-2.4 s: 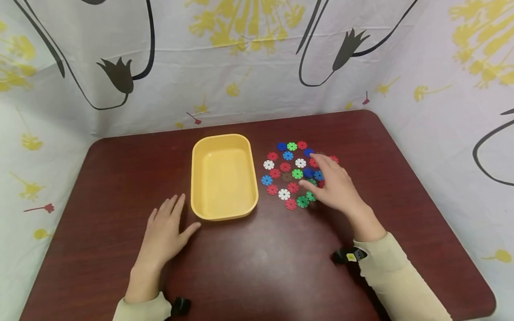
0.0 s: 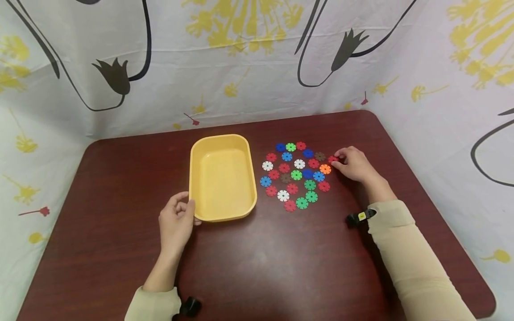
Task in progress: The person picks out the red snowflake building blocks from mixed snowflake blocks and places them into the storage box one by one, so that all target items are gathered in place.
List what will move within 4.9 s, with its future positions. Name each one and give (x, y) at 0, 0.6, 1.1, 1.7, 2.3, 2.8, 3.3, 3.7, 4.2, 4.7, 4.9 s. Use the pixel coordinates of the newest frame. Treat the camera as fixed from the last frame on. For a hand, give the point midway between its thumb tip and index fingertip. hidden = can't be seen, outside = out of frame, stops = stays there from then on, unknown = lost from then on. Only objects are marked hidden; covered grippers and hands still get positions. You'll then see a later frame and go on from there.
red snowflake block: (333, 160) (336, 162) (339, 161) (324, 154) (296, 153) (271, 153) (254, 151) (245, 150) (233, 149) (226, 150) (222, 151)
right hand: (339, 161) (340, 162) (341, 162) (326, 156) (297, 155) (273, 155) (255, 154) (246, 152) (234, 152) (226, 152) (223, 153)

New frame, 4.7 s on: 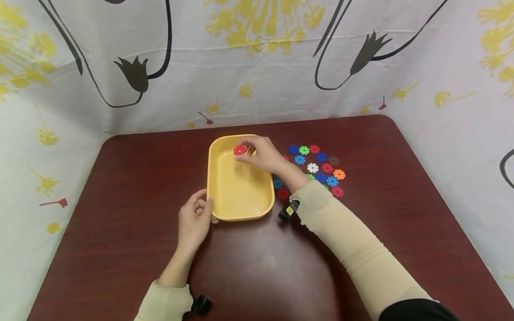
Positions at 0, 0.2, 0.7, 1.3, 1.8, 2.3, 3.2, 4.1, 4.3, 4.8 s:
red snowflake block: (240, 151) (236, 151) (232, 150) (231, 157) (231, 161) (226, 163) stops
right hand: (240, 153) (237, 154) (232, 154) (232, 161) (234, 157) (257, 137) (290, 178) (293, 182) (290, 181) (290, 176)

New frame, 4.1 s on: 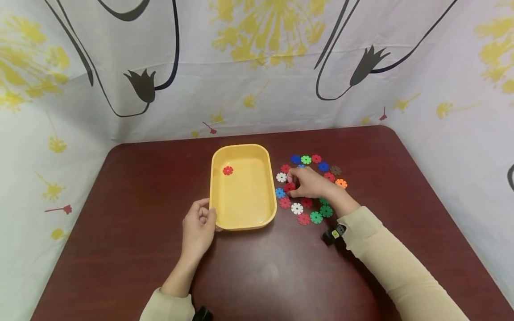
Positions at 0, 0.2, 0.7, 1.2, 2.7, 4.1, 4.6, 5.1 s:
red snowflake block: (289, 187) (289, 185) (289, 182) (285, 166) (244, 161) (228, 171) (231, 180) (228, 180)
right hand: (294, 190) (290, 189) (290, 184) (286, 169) (246, 163) (231, 174) (233, 183) (233, 180)

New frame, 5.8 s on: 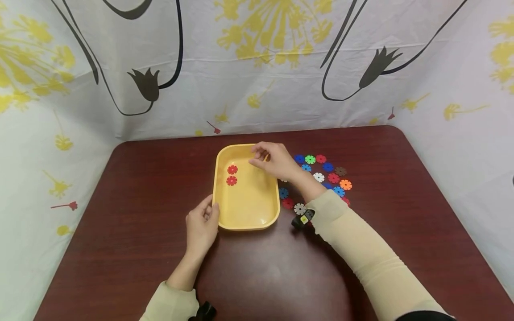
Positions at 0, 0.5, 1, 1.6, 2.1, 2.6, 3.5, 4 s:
red snowflake block: (289, 169) (289, 169) (289, 169) (292, 170) (293, 169) (294, 167) (280, 160) (270, 160)
right hand: (255, 157) (280, 152) (292, 168) (296, 171) (296, 170) (295, 169) (281, 162) (273, 162)

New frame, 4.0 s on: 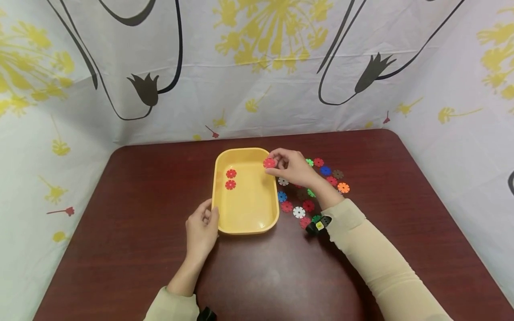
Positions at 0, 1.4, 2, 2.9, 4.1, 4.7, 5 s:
red snowflake block: (269, 163) (244, 172) (236, 176) (231, 192) (232, 196) stops
right hand: (271, 165) (246, 175) (238, 179) (234, 195) (246, 175) (272, 167) (281, 167)

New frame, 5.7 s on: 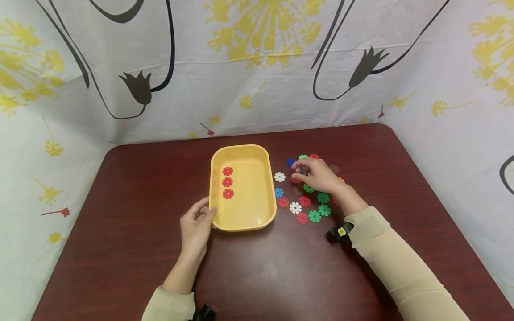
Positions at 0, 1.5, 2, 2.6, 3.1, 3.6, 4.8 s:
red snowflake block: (296, 179) (294, 175) (292, 173) (286, 165) (276, 163) (264, 166) (234, 180)
right hand: (296, 173) (296, 176) (293, 175) (288, 167) (278, 166) (267, 169) (237, 183)

